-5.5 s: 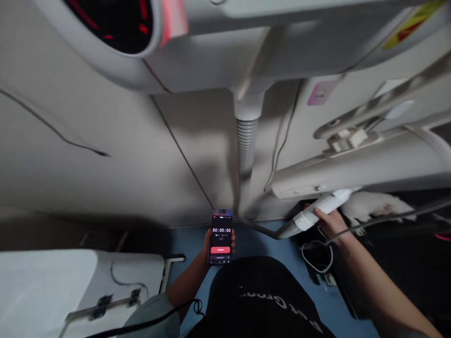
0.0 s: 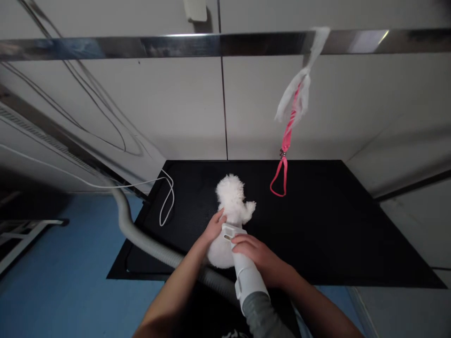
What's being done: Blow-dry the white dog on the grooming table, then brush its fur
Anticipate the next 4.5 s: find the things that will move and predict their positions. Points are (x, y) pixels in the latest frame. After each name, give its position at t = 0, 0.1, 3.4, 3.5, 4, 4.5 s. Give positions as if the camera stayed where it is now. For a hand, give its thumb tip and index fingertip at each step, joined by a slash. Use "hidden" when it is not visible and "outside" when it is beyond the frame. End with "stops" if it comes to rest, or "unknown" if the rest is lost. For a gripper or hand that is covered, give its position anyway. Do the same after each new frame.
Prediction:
white dryer brush nozzle with grey hose: (243, 263) (241, 283) (261, 200) (248, 203) (242, 210) (256, 288)
small white dog: (229, 216) (231, 216) (239, 219) (237, 228) (237, 231) hidden
left hand: (228, 214)/(229, 208) (226, 214)/(226, 208) (243, 237)/(240, 218) (242, 237)/(242, 222) (236, 238)/(238, 233) unknown
right hand: (237, 276)/(229, 261) (238, 285)/(229, 274) (255, 209)/(255, 200) (249, 208)/(249, 199) (241, 221)/(241, 213) (254, 303)/(243, 288)

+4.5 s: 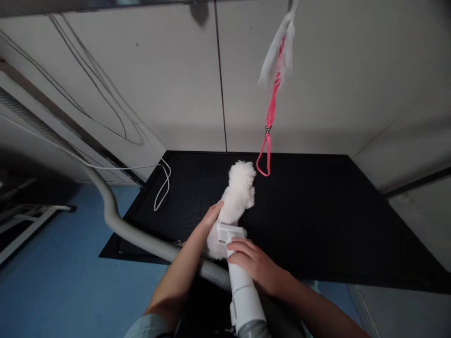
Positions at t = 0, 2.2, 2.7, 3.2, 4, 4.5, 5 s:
white dryer brush nozzle with grey hose: (239, 272) (212, 177) (223, 218) (238, 279) (313, 281) (264, 285) (271, 286)
small white dog: hidden hidden (224, 230) (231, 210) (250, 203) (247, 196) (247, 197)
right hand: (235, 287)/(225, 271) (209, 184)/(215, 183) unknown

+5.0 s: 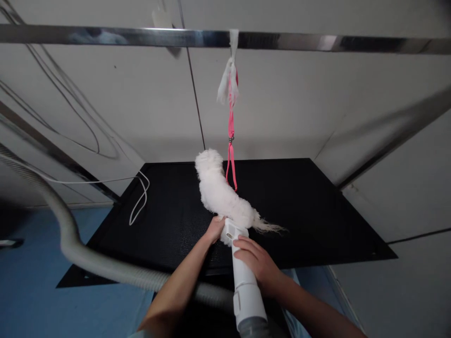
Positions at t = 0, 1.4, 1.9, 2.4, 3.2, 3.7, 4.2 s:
white dryer brush nozzle with grey hose: (244, 269) (263, 258) (268, 257) (287, 256) (251, 267) (268, 259) (283, 253)
left hand: (231, 216)/(228, 225) (235, 222)/(239, 226) (235, 217)/(236, 215) unknown
right hand: (239, 273)/(231, 261) (250, 260)/(253, 244) (257, 272)/(264, 250) (274, 260)/(282, 244) (247, 266)/(247, 254) unknown

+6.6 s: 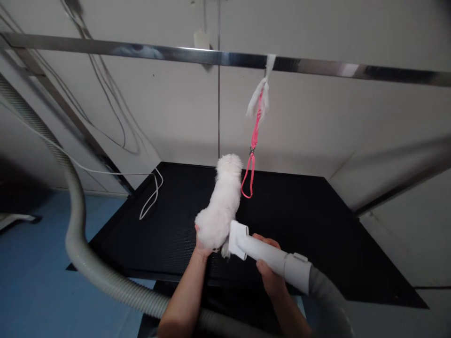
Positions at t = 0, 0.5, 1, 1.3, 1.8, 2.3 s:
white dryer brush nozzle with grey hose: (266, 253) (254, 249) (246, 248) (242, 249) (246, 240) (238, 242)
small white dog: (222, 204) (214, 206) (206, 208) (203, 206) (205, 204) (207, 202)
right hand: (257, 260)/(264, 243) (248, 256)/(253, 239) (237, 255)/(242, 237) (233, 258)/(238, 239) (245, 239)/(247, 232) (233, 245)/(238, 231)

